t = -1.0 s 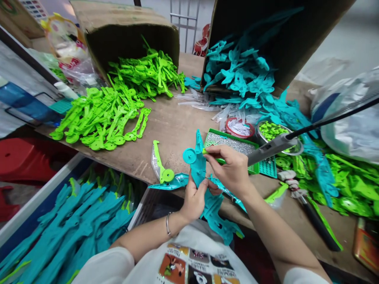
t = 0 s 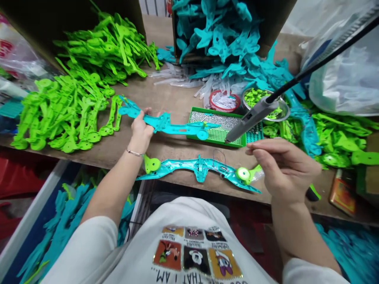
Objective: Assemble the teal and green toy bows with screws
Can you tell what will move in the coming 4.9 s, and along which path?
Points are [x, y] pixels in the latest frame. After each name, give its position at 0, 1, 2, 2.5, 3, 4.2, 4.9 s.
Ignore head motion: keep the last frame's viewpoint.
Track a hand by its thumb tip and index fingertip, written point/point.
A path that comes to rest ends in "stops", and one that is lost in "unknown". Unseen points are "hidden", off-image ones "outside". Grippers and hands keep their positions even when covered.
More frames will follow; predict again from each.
teal bow base with green limbs: [200, 167] [216, 164] [218, 163] [216, 161] [213, 159] [214, 162] [211, 161]
left hand: [141, 108]/[146, 107] [205, 156]/[223, 143] [207, 165]/[210, 165] [206, 165]/[208, 164] [208, 167]/[208, 168] [206, 160]/[213, 148] [213, 164]/[212, 144]
right hand: [254, 151]/[252, 148] [229, 159]/[223, 156] [227, 180]/[223, 173] [225, 162]/[219, 161] [215, 156]/[220, 158] [219, 163]/[220, 159] [212, 157]/[210, 158]

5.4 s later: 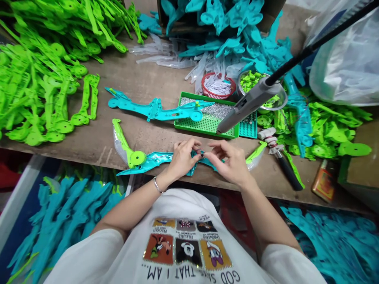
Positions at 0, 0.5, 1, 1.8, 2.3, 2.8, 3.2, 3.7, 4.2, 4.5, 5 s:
teal bow base with green limbs: [198, 159] [201, 159] [198, 158] [191, 157] [190, 157] [191, 159] [191, 157] stops
left hand: [199, 153]/[201, 146] [198, 157]/[202, 159] [197, 159]/[199, 160] [197, 165]/[200, 161] [198, 169]/[198, 161] [198, 168]/[199, 161] stops
right hand: [204, 153]/[204, 146] [211, 154]/[206, 152] [207, 151]/[199, 151] [201, 153]/[198, 155] [198, 153]/[197, 156] [194, 150]/[196, 152] [198, 154]/[197, 146] stops

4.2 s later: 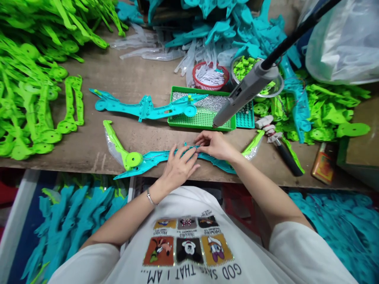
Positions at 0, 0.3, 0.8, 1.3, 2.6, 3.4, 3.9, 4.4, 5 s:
teal bow cover shell: [146, 108] [146, 108] [146, 108] [146, 108] [146, 108] [146, 108] [146, 108] [144, 110] [134, 131]
right hand: [196, 150]/[195, 143] [196, 150]/[195, 144] [197, 150]/[195, 144] [207, 143]/[204, 143] [221, 155]/[213, 155] [222, 159]/[219, 157] [223, 155]/[219, 151] [169, 115]/[159, 105] [172, 150]/[171, 137]

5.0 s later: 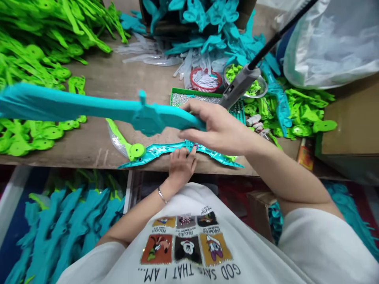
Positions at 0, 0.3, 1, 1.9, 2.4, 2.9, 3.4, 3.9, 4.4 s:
teal bow cover shell: [148, 117] [208, 135] [229, 140] [193, 135] [191, 141] [185, 150] [182, 154] stops
teal bow base with green limbs: [185, 148] [183, 147] [186, 150] [171, 150] [169, 150] [158, 154] [162, 155] [183, 157] [185, 156]
green and clear bow limb: [120, 139] [120, 139] [120, 139] [120, 139] [120, 139] [120, 139] [120, 139] [112, 135] [119, 123]
left hand: [195, 158]/[195, 149] [193, 158]/[194, 149] [190, 160]/[194, 151] [188, 160]/[191, 152] [188, 161]/[189, 158] [191, 161]/[188, 161] [174, 178]/[183, 172] [124, 142]/[118, 139] [168, 158]/[167, 135]
right hand: [179, 134]/[177, 125] [225, 148]/[227, 141] [234, 153]/[238, 153] [203, 144]/[203, 133] [204, 149]/[202, 139] [195, 154]/[194, 143] [194, 155]/[192, 141] [195, 155]/[187, 138] [195, 155]/[188, 138]

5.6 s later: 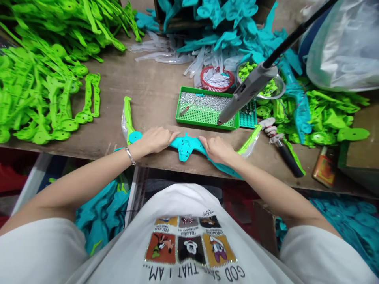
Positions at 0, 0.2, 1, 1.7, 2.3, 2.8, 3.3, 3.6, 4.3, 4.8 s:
teal bow cover shell: [185, 147] [187, 141] [172, 140] [171, 141] [180, 144] [194, 139] [195, 144] [200, 142] [195, 146] [191, 145]
teal bow base with green limbs: [185, 151] [187, 145] [171, 144] [171, 144] [182, 148] [194, 144] [196, 147] [196, 145] [191, 149] [189, 147]
green and clear bow limb: [127, 118] [127, 118] [120, 109] [118, 110] [115, 114] [129, 119] [127, 120] [129, 118] [127, 124] [127, 128]
left hand: [177, 134]/[169, 140] [190, 143]/[183, 146] [210, 153]/[203, 156] [209, 153]/[205, 155] [222, 156]/[218, 156] [146, 140]/[149, 142] [141, 142]/[147, 141] [141, 137]/[147, 144] [139, 137]/[144, 147] [140, 139]/[142, 145]
right hand: [200, 142]/[202, 141] [197, 136]/[200, 143] [200, 145]/[201, 144] [216, 170]/[218, 178] [154, 126]/[161, 131] [158, 130]/[169, 135] [163, 139]/[175, 140] [166, 138]/[177, 141] [150, 140]/[167, 147] [149, 141]/[167, 149]

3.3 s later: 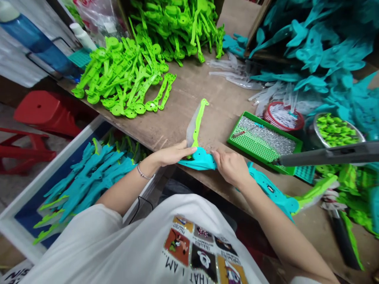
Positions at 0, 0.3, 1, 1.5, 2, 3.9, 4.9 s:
teal bow cover shell: [248, 174] [249, 172] [245, 175] [243, 172] [245, 171] [242, 170] [238, 167]
teal bow base with green limbs: [248, 177] [249, 175] [245, 178] [243, 175] [245, 174] [244, 173] [233, 165]
green and clear bow limb: [196, 126] [197, 124] [191, 128] [187, 130] [179, 131] hidden [177, 126]
left hand: [200, 150]/[200, 149] [201, 146]/[197, 151] [199, 145]/[195, 153] stops
right hand: [212, 152]/[218, 157] [215, 152]/[220, 158] [201, 149]/[209, 160] [200, 150]/[209, 162] [199, 151]/[209, 160] [203, 155]/[212, 167] [201, 156]/[212, 170]

